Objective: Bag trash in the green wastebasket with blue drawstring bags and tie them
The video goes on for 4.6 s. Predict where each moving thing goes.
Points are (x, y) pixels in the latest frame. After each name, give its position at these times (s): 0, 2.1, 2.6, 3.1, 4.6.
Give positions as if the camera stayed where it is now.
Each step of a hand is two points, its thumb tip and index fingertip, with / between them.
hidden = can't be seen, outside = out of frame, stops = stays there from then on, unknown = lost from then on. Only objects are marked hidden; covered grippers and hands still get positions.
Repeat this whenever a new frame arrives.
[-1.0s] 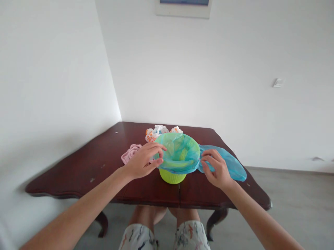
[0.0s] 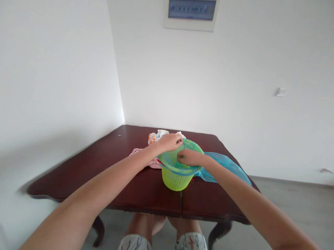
blue drawstring bag: (181, 156) (192, 157) stops
crumpled white and orange plastic wad: (158, 137) hidden (178, 233) (157, 162) (187, 158)

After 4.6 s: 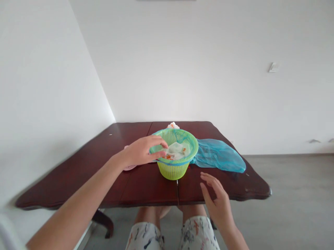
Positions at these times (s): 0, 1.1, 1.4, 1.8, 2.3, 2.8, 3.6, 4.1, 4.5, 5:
blue drawstring bag: (177, 144) (168, 147) (171, 148) (176, 143) (175, 141) (175, 141) (179, 143) (178, 138) (175, 143) (166, 153)
left hand: (166, 152)/(168, 150) (167, 155)/(168, 156) (169, 152)/(170, 153) (168, 147)/(160, 148) (158, 128)/(152, 132) (156, 119)/(153, 120) (153, 121)/(148, 123) (147, 99)/(148, 100) (155, 96)/(158, 95) (189, 116)/(178, 84)
right hand: (202, 184)/(200, 177) (192, 162)/(190, 164) (198, 155)/(203, 159) (206, 141)/(202, 140) (201, 125)/(198, 127) (196, 112)/(197, 116) (203, 108)/(201, 115) (209, 102)/(207, 102) (201, 102)/(199, 91) (183, 120)/(163, 94)

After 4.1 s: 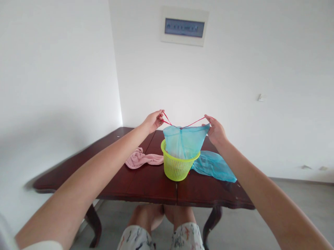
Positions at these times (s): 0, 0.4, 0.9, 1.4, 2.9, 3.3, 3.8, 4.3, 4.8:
blue drawstring bag: (184, 142) (183, 143) (179, 147) (178, 146) (176, 147) (179, 149) (180, 149) (181, 152) (187, 152)
left hand: (164, 111)/(164, 112) (173, 110)/(174, 110) (195, 126)/(189, 105) (191, 112)/(191, 118) (178, 120)/(183, 126) (189, 129)/(187, 137) (182, 131)/(187, 129) (184, 141)/(197, 133) (183, 157)/(193, 153)
right hand: (209, 118)/(207, 118) (203, 118)/(202, 110) (191, 128)/(182, 110) (178, 125)/(181, 119) (187, 140)/(186, 141) (192, 135)/(190, 129) (189, 128)/(186, 135) (188, 128)/(183, 128) (191, 127)/(193, 132)

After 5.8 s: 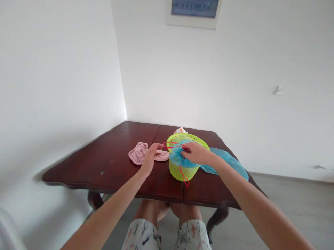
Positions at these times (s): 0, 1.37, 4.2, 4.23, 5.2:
blue drawstring bag: (183, 154) (205, 134) stops
left hand: (157, 145)/(162, 149) (155, 155)/(155, 155) (181, 164)/(168, 151) (181, 164)/(168, 151) unknown

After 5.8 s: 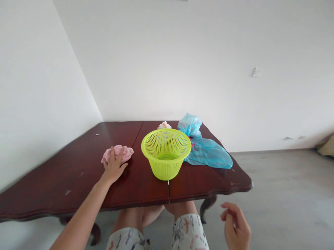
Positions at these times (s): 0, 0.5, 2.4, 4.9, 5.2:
blue drawstring bag: (208, 153) (208, 153) (198, 204) (209, 153) (170, 143)
left hand: (125, 160)/(123, 149) (128, 193)/(130, 180) (176, 194)/(177, 178) outside/(187, 249) (141, 124)/(144, 136)
right hand: (226, 208)/(221, 205) (202, 173)/(201, 167) (212, 191)/(207, 187) unknown

